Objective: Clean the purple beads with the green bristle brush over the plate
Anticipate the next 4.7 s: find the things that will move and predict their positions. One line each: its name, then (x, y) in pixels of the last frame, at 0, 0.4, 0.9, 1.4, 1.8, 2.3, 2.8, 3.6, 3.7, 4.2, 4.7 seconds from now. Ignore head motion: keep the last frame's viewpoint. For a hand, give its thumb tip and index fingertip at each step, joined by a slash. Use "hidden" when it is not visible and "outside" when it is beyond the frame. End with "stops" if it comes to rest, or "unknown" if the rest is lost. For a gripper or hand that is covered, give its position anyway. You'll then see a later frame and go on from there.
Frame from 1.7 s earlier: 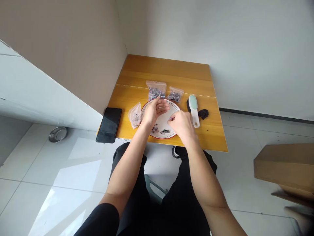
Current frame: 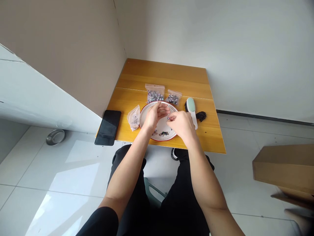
green and white bristle brush: (191, 109) (191, 109) (191, 109) (192, 104) (171, 102) (162, 109) (166, 111) (164, 111) (164, 114) (163, 115) (164, 112)
left hand: (160, 100)/(167, 107) (160, 103)/(173, 107) (148, 100)/(163, 100) (143, 99)/(162, 95) (145, 100)/(164, 96) (144, 104)/(162, 95) (142, 105)/(161, 95) (141, 106)/(160, 96) stops
right hand: (171, 121)/(167, 121) (163, 119)/(159, 115) (189, 102)/(185, 100) (193, 108)/(194, 98) (178, 110)/(176, 98) (167, 117)/(164, 106) (169, 119)/(165, 107) stops

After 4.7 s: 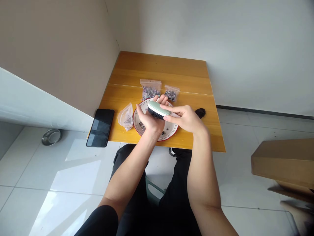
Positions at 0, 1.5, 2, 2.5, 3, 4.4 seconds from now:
green and white bristle brush: (159, 110) (159, 109) (161, 109) (162, 111) (161, 109) (182, 101)
right hand: (165, 119)/(160, 106) (166, 119)/(161, 105) (166, 118)/(162, 105) (166, 120)/(161, 106) (166, 117)/(163, 104) (201, 111)/(201, 110)

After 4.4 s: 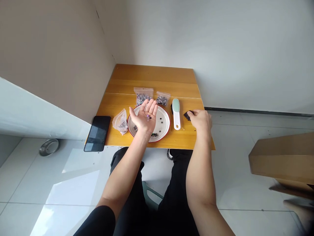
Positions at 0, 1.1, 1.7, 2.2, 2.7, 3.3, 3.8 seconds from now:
small black cloth: (188, 116) (152, 115) (159, 113) (151, 116) (149, 117) (148, 116) (153, 113)
left hand: (129, 106)/(147, 100) (134, 102)/(152, 97) (132, 104)/(150, 99) (131, 106)/(150, 100) stops
right hand: (190, 113)/(191, 112) (152, 116)/(149, 112) (158, 113)/(155, 109) (149, 117)/(146, 116) (148, 118)/(146, 117) (148, 121)/(147, 115) (155, 116)/(151, 111)

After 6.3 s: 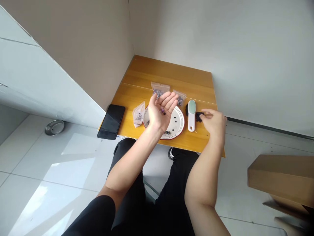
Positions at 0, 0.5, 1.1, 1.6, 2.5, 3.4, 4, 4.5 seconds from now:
few purple beads: (163, 111) (125, 98) hidden hidden hidden hidden hidden hidden
left hand: (156, 93)/(169, 93) (110, 74)/(126, 77) (121, 71)/(139, 84) (122, 66)/(142, 80) (164, 86)/(176, 98) (155, 99)/(162, 103) (156, 102)/(171, 104) (155, 100)/(170, 100)
right hand: (202, 115)/(201, 111) (149, 114)/(140, 110) (146, 112)/(141, 114) (157, 117)/(153, 109) (158, 129)/(154, 127) (167, 121)/(164, 121) (167, 115)/(158, 113) (190, 112)/(193, 106)

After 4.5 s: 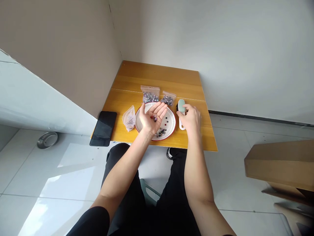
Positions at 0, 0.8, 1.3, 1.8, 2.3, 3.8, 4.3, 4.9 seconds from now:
green and white bristle brush: (182, 109) (151, 113) (151, 112) (152, 114) (154, 113) (155, 111) stops
left hand: (144, 103)/(159, 101) (135, 104)/(152, 98) stops
right hand: (180, 111)/(182, 105) (155, 118)/(152, 109) (155, 118)/(151, 110) (156, 119)/(152, 110) (157, 117)/(155, 109) stops

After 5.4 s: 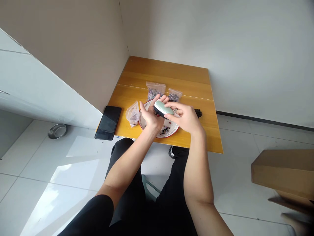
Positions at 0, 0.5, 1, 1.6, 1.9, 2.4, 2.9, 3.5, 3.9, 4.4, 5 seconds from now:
green and white bristle brush: (163, 109) (165, 112) (160, 110) (164, 108) (162, 106) (163, 108) (166, 102) (188, 106) (188, 110) stops
small black cloth: (198, 113) (198, 113) (198, 113) (198, 113) (198, 113) (198, 113) (198, 113) (198, 113) (198, 113) (197, 113) (195, 104)
left hand: (141, 101)/(159, 95) (142, 101)/(160, 95) (143, 102)/(160, 96) (141, 102)/(160, 95) (140, 101)/(159, 95) (142, 101)/(160, 96) (140, 100)/(158, 94) (142, 99)/(159, 95) (145, 99)/(160, 95) (147, 99)/(160, 96) (147, 99)/(160, 98)
right hand: (165, 116)/(163, 107) (166, 118)/(164, 109) (164, 117)/(162, 108) (164, 115)/(163, 106) (164, 114)/(162, 105) (165, 114)/(163, 106) (168, 109)/(169, 100) (185, 109)/(190, 103) (201, 110)/(203, 106) (194, 116)/(193, 110) (194, 105)/(192, 101)

